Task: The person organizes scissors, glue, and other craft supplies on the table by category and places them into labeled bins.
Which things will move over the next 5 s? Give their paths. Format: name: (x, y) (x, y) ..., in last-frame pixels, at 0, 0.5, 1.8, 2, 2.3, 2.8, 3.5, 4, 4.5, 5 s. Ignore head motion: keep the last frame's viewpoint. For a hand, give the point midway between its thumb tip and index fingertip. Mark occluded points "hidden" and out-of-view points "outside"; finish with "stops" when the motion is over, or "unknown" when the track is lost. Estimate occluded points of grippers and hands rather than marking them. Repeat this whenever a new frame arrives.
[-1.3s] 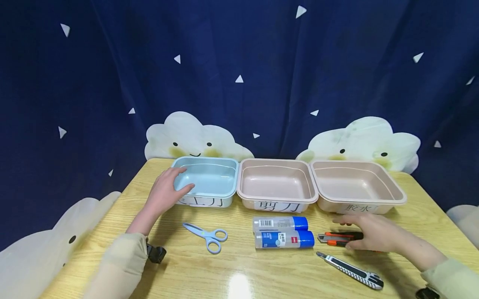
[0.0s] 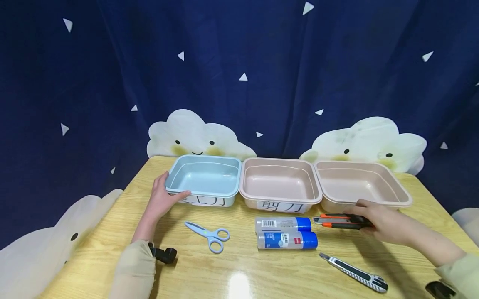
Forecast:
orange and black utility knife: (347, 221) (317, 202) (246, 170) (237, 169) (227, 169) (216, 168) (212, 172) (211, 175) (212, 179) (214, 181)
right hand: (352, 222) (324, 203) (252, 170) (247, 170) (236, 170) (224, 172) (220, 174) (217, 177) (220, 181) (222, 178)

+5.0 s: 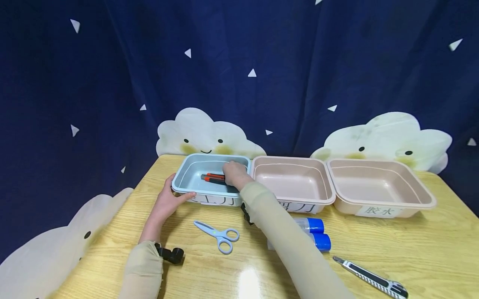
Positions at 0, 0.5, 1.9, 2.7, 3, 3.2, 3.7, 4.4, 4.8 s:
white and black utility knife: (371, 278) (371, 278) (371, 278) (371, 278) (371, 278) (371, 278) (371, 278) (375, 278) (373, 261)
right hand: (231, 177) (236, 167) (286, 176) (333, 207) (345, 226) (353, 242) (369, 281) (379, 280) (378, 263)

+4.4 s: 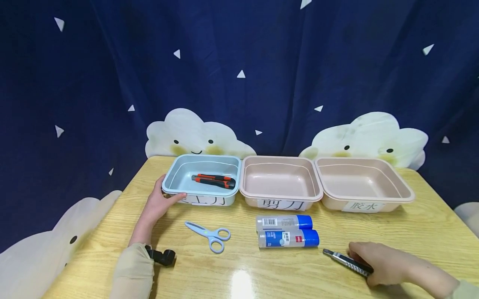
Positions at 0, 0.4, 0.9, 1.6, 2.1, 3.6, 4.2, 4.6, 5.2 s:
white and black utility knife: (356, 265) (352, 249) (338, 230) (306, 206) (281, 193) (222, 178) (207, 182) (209, 182) (207, 187)
right hand: (363, 271) (362, 255) (344, 235) (314, 211) (288, 196) (227, 178) (211, 184) (213, 184) (210, 187)

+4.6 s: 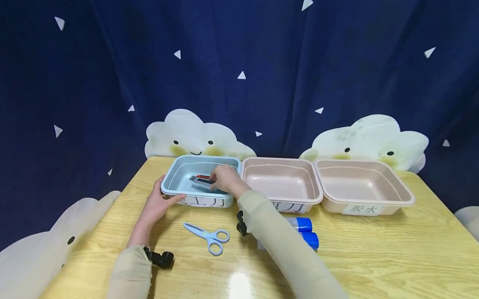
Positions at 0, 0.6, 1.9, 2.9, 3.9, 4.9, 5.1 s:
light blue scissors: (209, 237) (209, 237) (209, 237) (209, 237) (213, 231) (255, 190) (264, 182)
right hand: (212, 185) (209, 188) (205, 193) (215, 245) (225, 234) (264, 193) (272, 186)

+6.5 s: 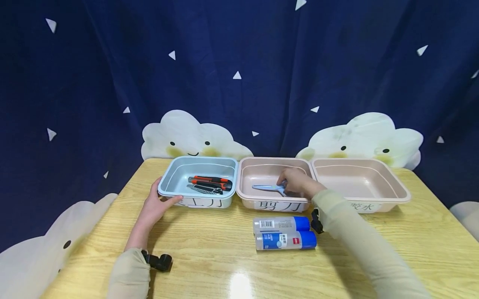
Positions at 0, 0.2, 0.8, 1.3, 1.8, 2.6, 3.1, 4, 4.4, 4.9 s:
clear glue bottle with blue cap: (286, 241) (286, 241) (286, 241) (286, 241) (286, 241) (285, 241) (285, 240) (308, 219) (326, 201) (339, 182)
right hand: (284, 188) (283, 188) (286, 186) (285, 191) (286, 207) (279, 240) (280, 241) (304, 220) (323, 202) (338, 183)

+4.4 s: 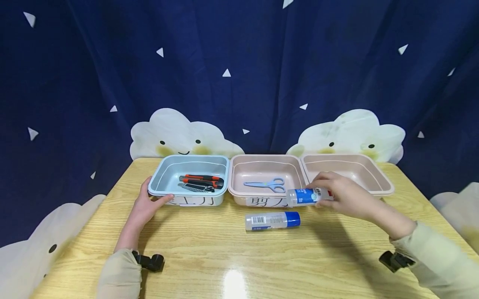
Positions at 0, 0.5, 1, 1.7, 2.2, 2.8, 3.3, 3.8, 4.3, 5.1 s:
clear glue bottle with blue cap: (315, 196) (327, 177) (334, 169) (332, 172) stops
right hand: (312, 196) (326, 178) (332, 169) (330, 172) (327, 174) (328, 172) (327, 168) (312, 175) (292, 197) (266, 222)

